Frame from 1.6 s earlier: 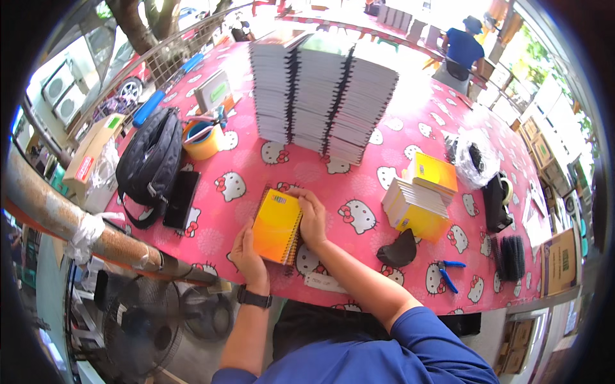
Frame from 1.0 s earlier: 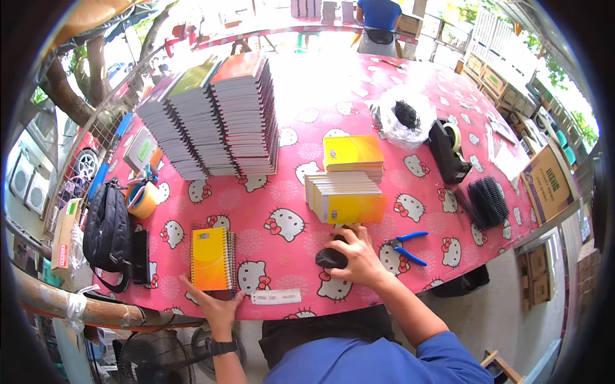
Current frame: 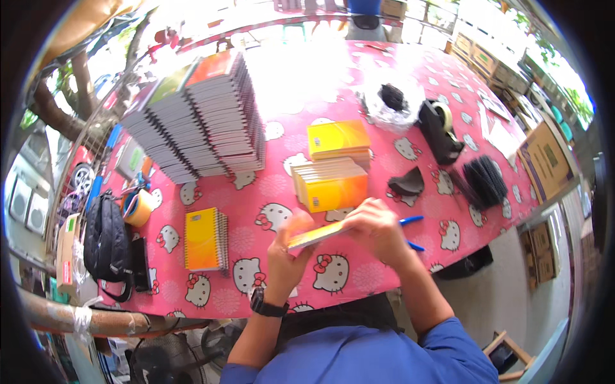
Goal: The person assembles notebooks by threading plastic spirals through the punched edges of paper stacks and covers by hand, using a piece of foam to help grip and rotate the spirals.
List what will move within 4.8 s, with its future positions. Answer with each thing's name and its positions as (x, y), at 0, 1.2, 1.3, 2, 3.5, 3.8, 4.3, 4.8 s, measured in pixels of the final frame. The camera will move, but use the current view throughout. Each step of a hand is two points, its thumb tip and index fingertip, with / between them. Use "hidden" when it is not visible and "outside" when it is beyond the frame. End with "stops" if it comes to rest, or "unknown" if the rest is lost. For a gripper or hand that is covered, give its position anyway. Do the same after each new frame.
dark gray foam piece: (407, 183) (407, 183) (407, 183) (407, 183) (328, 257) (322, 257) (321, 239) (401, 196)
yellow notebook: (319, 233) (312, 257) (312, 257) (305, 267) (315, 271) (315, 274) (315, 268) (295, 274)
black plastic spiral: hidden (372, 243) (372, 244) (375, 265) (352, 276) (341, 275) (322, 263) (309, 270)
left hand: (312, 247)/(288, 220) (329, 260)/(329, 253) (330, 261)/(330, 253) (344, 268)/(340, 260) (317, 275)/(298, 265) (315, 273)/(297, 264) (310, 269)/(295, 261) (305, 275)/(293, 270)
right hand: (349, 228)/(352, 223) (365, 246)/(359, 240) (363, 250)/(357, 242) (373, 223)/(368, 201) (332, 274)/(325, 255) (327, 265)/(315, 256) (317, 252)/(316, 224) (291, 281)/(301, 266)

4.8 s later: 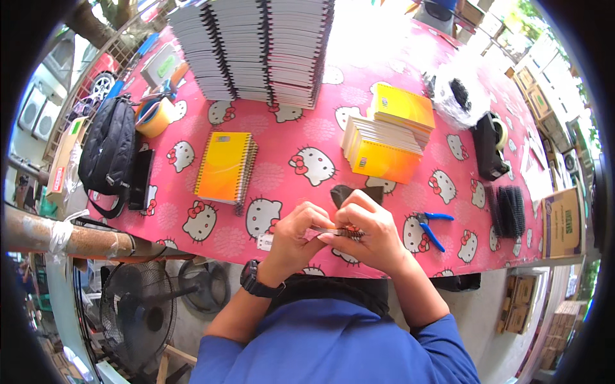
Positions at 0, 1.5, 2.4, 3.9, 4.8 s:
dark gray foam piece: (354, 194) (354, 194) (354, 194) (354, 194) (402, 225)
yellow notebook: (336, 233) (222, 160) stops
yellow notebook: (385, 163) (386, 153) (354, 204) (344, 209) (343, 225)
black plastic spiral: (346, 232) hidden hidden hidden (201, 160)
black plastic spiral: hidden hidden (448, 198) (391, 228) (402, 257)
left hand: (338, 236)/(326, 226) (361, 183)/(371, 157) (366, 218)/(367, 203) (377, 227)/(375, 213) (350, 234)/(346, 226)
right hand: (323, 239)/(340, 226) (380, 175)/(386, 170) (443, 202)/(440, 197) (388, 223)/(383, 197) (401, 241)/(393, 226)

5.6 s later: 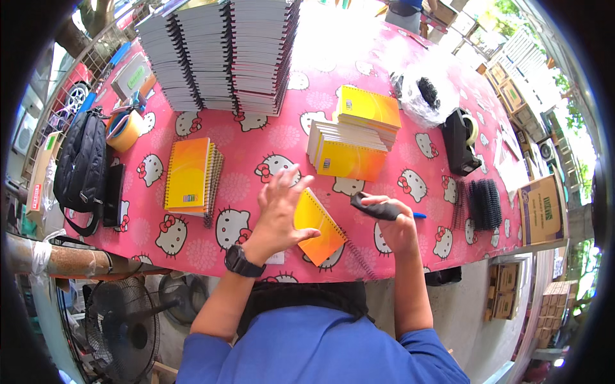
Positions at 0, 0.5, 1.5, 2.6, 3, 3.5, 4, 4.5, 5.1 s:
dark gray foam piece: (377, 207) (365, 223) (344, 239) (320, 238) (390, 199) (399, 202) stops
yellow notebook: (315, 228) (312, 245) (305, 239) (313, 246) (319, 236) (315, 232) stops
black plastic spiral: (357, 256) (357, 248) (341, 259) (341, 258) (322, 228) (325, 230) (317, 226) (310, 234) (311, 231)
left hand: (318, 230)/(312, 178) (303, 253)/(308, 228) (306, 248)/(293, 223) (310, 249)/(295, 226) (304, 231)/(297, 222) (310, 237)/(306, 227) (306, 228)/(301, 220) (305, 232)/(302, 224) (306, 233)/(304, 226)
right hand: (398, 220)/(375, 206) (388, 229)/(360, 220) (353, 252)/(343, 236) (330, 256)/(321, 236) (383, 217)/(390, 203) (317, 234)/(320, 225) (319, 232)/(314, 216) (302, 253)/(313, 204) (307, 244)/(303, 220)

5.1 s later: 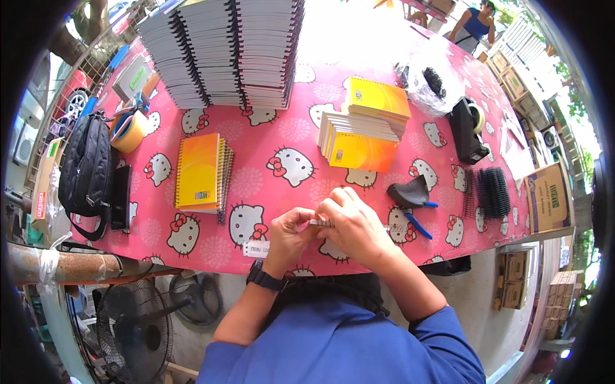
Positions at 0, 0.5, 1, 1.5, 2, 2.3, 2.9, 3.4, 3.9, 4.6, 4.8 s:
yellow notebook: (327, 225) (330, 224) (322, 230) (295, 213) (205, 177) (199, 173) stops
yellow notebook: (362, 153) (362, 153) (362, 153) (362, 153) (358, 148) (351, 159) (336, 194) (311, 195) (326, 202) (325, 216) (323, 215)
black plastic spiral: (327, 224) (322, 224) (321, 228) (289, 206) (219, 187) (177, 176) stops
black plastic spiral: hidden hidden hidden hidden hidden hidden hidden hidden hidden (455, 183) (379, 219)
left hand: (322, 226)/(320, 219) (321, 231)/(312, 222) (322, 235)/(310, 227) (273, 207)/(269, 203) (231, 134)/(228, 111) (320, 180)/(312, 138) (321, 194)/(314, 166) (302, 199)/(287, 174) (322, 208)/(339, 196) (335, 220)/(339, 208) (340, 222)/(339, 213)
right hand: (324, 237)/(320, 213) (322, 233)/(319, 217) (314, 234)/(321, 223) (296, 236)/(295, 193) (370, 143)/(375, 136) (359, 164)/(365, 158) (346, 204)/(365, 194) (333, 184)/(338, 179) (434, 167)/(431, 165) (446, 183)/(448, 174) (375, 223)/(373, 214)

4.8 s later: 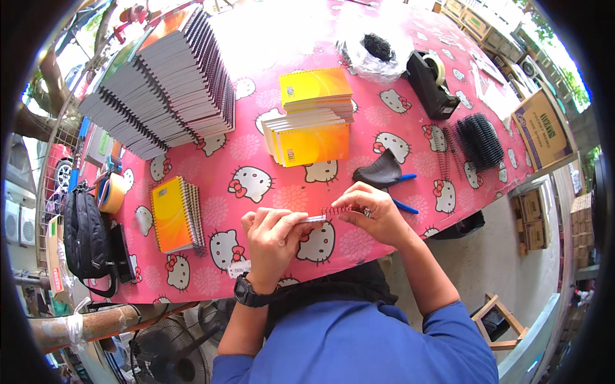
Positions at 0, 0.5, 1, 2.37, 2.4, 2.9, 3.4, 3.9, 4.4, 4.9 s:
dark gray foam piece: (379, 171) (379, 171) (371, 174) (297, 229) (296, 228) (281, 215) (274, 210) (274, 204) (274, 204) (290, 208)
yellow notebook: (290, 222) (289, 226) (283, 234) (272, 227) (275, 227) (288, 230) (293, 229) (289, 231) (268, 243) (156, 208)
black plastic spiral: (346, 210) (348, 225) (352, 231) (323, 245) (329, 243) (313, 235) (300, 228) (302, 227) (286, 235) (142, 212)
left hand: (306, 225)/(301, 217) (306, 228)/(300, 222) (324, 245)/(316, 233) (286, 233)/(256, 202) (287, 233)/(259, 206) (288, 228)/(266, 220) (289, 229)/(269, 220) (292, 232)/(274, 224) (281, 242)/(262, 237) (158, 231)/(151, 229)
right hand: (343, 215)/(337, 207) (339, 223)/(332, 220) (360, 187)/(366, 154) (327, 234)/(298, 222) (322, 231)/(297, 216) (300, 226)/(288, 213) (285, 217)/(279, 207) (276, 241)/(278, 224) (267, 250)/(274, 231) (300, 225)/(284, 188)

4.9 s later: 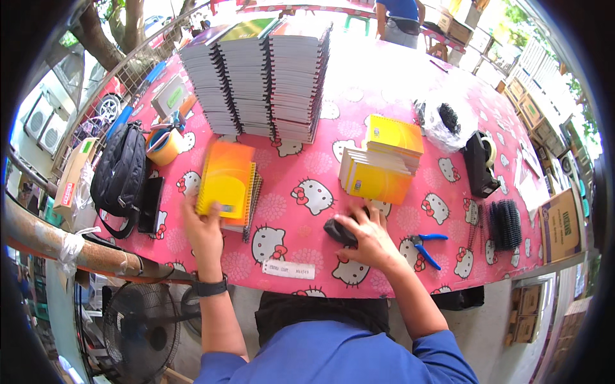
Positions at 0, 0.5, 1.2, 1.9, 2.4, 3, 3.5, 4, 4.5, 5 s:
dark gray foam piece: (341, 230) (418, 216) (418, 216) (418, 216) (418, 216) (418, 216) (418, 216) (418, 216) (418, 216) (405, 229)
yellow notebook: (380, 183) (379, 183) (377, 176) hidden hidden (367, 241) (358, 242) (353, 242) (352, 245) (343, 246)
black plastic spiral: (204, 177) (212, 185) hidden hidden hidden hidden hidden hidden hidden (211, 190)
black plastic spiral: hidden hidden hidden hidden (472, 209) (417, 252) (400, 236) (401, 253) (390, 263) (384, 274)
left hand: (213, 201)/(204, 196) (225, 202)/(209, 186) (383, 219)/(391, 208) (402, 242)/(411, 235) (401, 245)/(410, 240) (365, 243)/(370, 236) (363, 251)/(373, 239) (364, 252)/(373, 243) (376, 260)/(382, 247) (375, 270)/(371, 255)
right hand: (342, 248)/(342, 211) (399, 195)/(407, 180) (353, 200)/(357, 197) (421, 191)/(433, 184) (463, 201)/(467, 197) (401, 253)/(404, 245) (395, 233)/(395, 227) (389, 255)/(389, 247) (386, 258)/(385, 236) (406, 238)/(406, 223)

